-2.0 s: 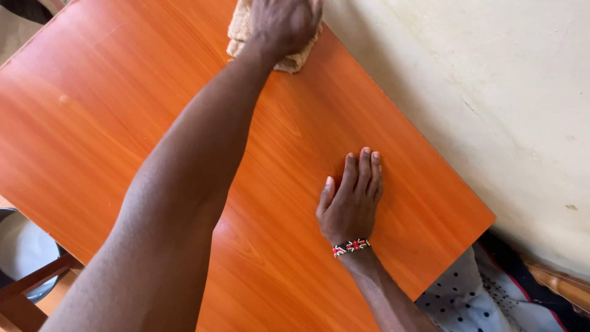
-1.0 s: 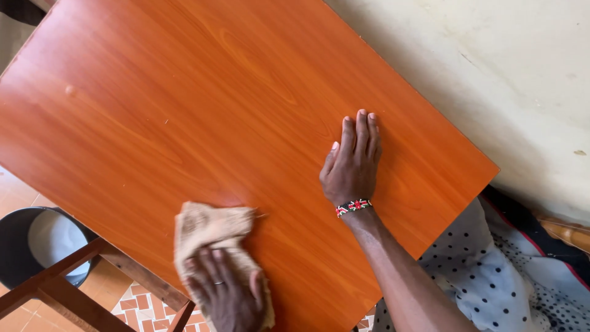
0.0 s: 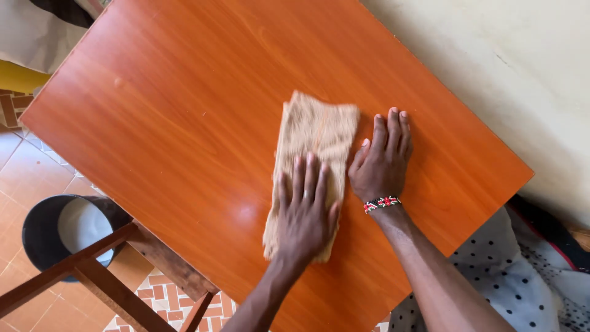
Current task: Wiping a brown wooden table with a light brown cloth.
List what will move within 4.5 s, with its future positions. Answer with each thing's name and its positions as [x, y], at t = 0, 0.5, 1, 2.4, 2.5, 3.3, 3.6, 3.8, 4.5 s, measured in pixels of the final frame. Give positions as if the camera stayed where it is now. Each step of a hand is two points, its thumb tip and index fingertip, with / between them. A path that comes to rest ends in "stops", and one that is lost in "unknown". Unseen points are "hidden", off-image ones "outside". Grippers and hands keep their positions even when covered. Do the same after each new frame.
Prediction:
light brown cloth: [311, 175] [178, 155] [359, 110] [383, 218] [322, 267] [364, 145] [306, 271] [367, 236] [327, 253]
left hand: [335, 200]/[316, 164] [219, 144]/[171, 134] [376, 138]/[368, 100] [241, 152]/[203, 137] [243, 153]/[205, 138] [245, 156]/[207, 140] [247, 156]/[211, 140] [248, 158]/[211, 142] [250, 164]/[210, 149]
right hand: [366, 140]/[380, 115] [365, 137]/[382, 111] [385, 143]/[394, 118] [391, 181]/[413, 165] [333, 225]/[364, 208] [356, 115]/[376, 93] [293, 242]/[307, 216] [364, 206]/[389, 186] [314, 218]/[337, 195]

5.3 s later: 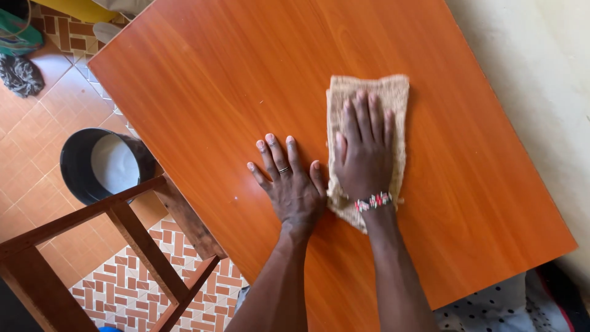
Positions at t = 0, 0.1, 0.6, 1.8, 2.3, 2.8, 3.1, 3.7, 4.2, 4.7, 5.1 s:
light brown cloth: [367, 149] [379, 202] [435, 141] [320, 265] [388, 301] [324, 327] [353, 301] [450, 195] [296, 241] [404, 264] [303, 233]
left hand: [318, 162]/[287, 140] [316, 161]/[288, 138] [314, 158]/[284, 135] [304, 159]/[282, 137] [262, 187]/[236, 162] [260, 184]/[237, 159] [262, 181]/[239, 156] [263, 181]/[238, 156] [249, 185]/[236, 159] stops
right hand: [352, 132]/[367, 103] [359, 179]/[374, 152] [437, 109]/[477, 89] [302, 239]/[314, 211] [385, 275]/[412, 261] [315, 312]/[350, 299] [376, 287]/[416, 289] [475, 174]/[520, 187] [282, 236]/[310, 213] [408, 242]/[450, 232] [296, 231]/[321, 207]

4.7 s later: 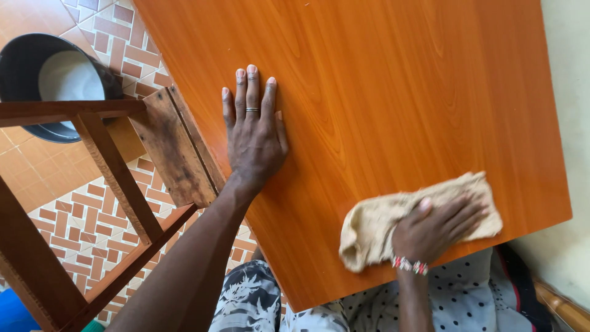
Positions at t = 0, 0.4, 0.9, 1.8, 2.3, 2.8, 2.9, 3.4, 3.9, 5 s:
light brown cloth: [419, 219] [328, 173] [429, 208] [400, 218] [358, 110] [446, 215] [463, 182] [337, 62] [298, 241] outside
left hand: [277, 113]/[268, 77] [278, 115]/[270, 80] [278, 115]/[268, 80] [280, 115]/[269, 78] [280, 116]/[267, 81] [280, 112]/[254, 87] [278, 113]/[252, 87] [277, 108]/[234, 81] [191, 98]/[180, 75] [263, 77]/[218, 57]
right hand: [429, 197]/[472, 191] [320, 170]/[354, 147] [451, 189]/[491, 186] [413, 201]/[451, 194] [351, 83]/[387, 57] [452, 189]/[487, 170] [474, 150]/[513, 135] [317, 35]/outside [267, 232]/[273, 195] outside

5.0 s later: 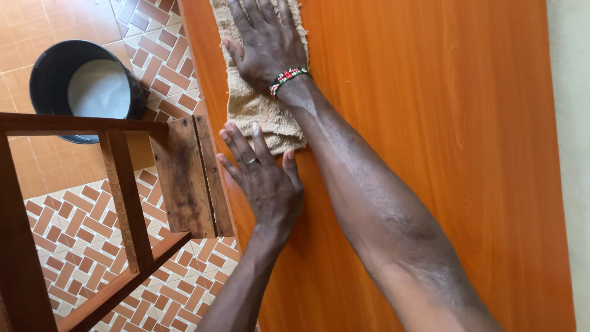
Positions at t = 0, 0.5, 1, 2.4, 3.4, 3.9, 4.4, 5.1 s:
light brown cloth: [265, 65] [364, 45] [456, 27] [463, 229] [246, 49] [219, 41] [322, 17] [431, 33]
left hand: [289, 149]/[252, 124] [285, 133]/[256, 109] [286, 132]/[257, 107] [282, 142]/[252, 117] [279, 145]/[249, 122] [274, 140]/[244, 115] stops

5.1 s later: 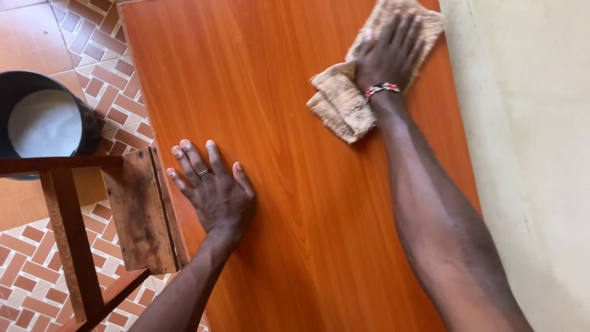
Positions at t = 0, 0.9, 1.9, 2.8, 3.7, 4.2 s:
light brown cloth: [376, 69] outside outside [393, 217] [404, 291] [252, 310]
left hand: [238, 164]/[208, 141] [236, 171]/[206, 147] [215, 165]/[199, 150] [216, 191]/[197, 165] [229, 197]/[213, 170] [241, 202]/[213, 171]
right hand: [374, 34]/[402, 8] [367, 314]/[397, 295] outside/[217, 300] [390, 188]/[416, 165] [405, 260]/[430, 241] [228, 287]/[254, 254]

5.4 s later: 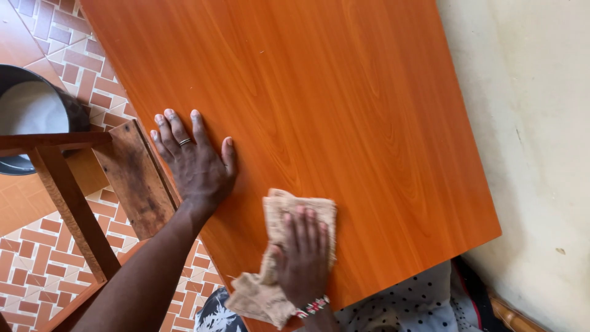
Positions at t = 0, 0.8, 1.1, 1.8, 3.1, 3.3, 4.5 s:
light brown cloth: [288, 258] [268, 270] [344, 242] [327, 238] [295, 130] [295, 130] [261, 179]
left hand: [230, 139]/[192, 112] [229, 141]/[192, 113] [229, 142]/[194, 115] [231, 142]/[194, 113] [230, 146]/[197, 119] [228, 144]/[195, 119] [266, 208]/[215, 203]
right hand: [274, 245]/[291, 214] [248, 255]/[274, 227] [340, 218]/[381, 213] [330, 217]/[367, 202] [363, 151]/[398, 136] [376, 162]/[407, 143] [380, 161]/[411, 144]

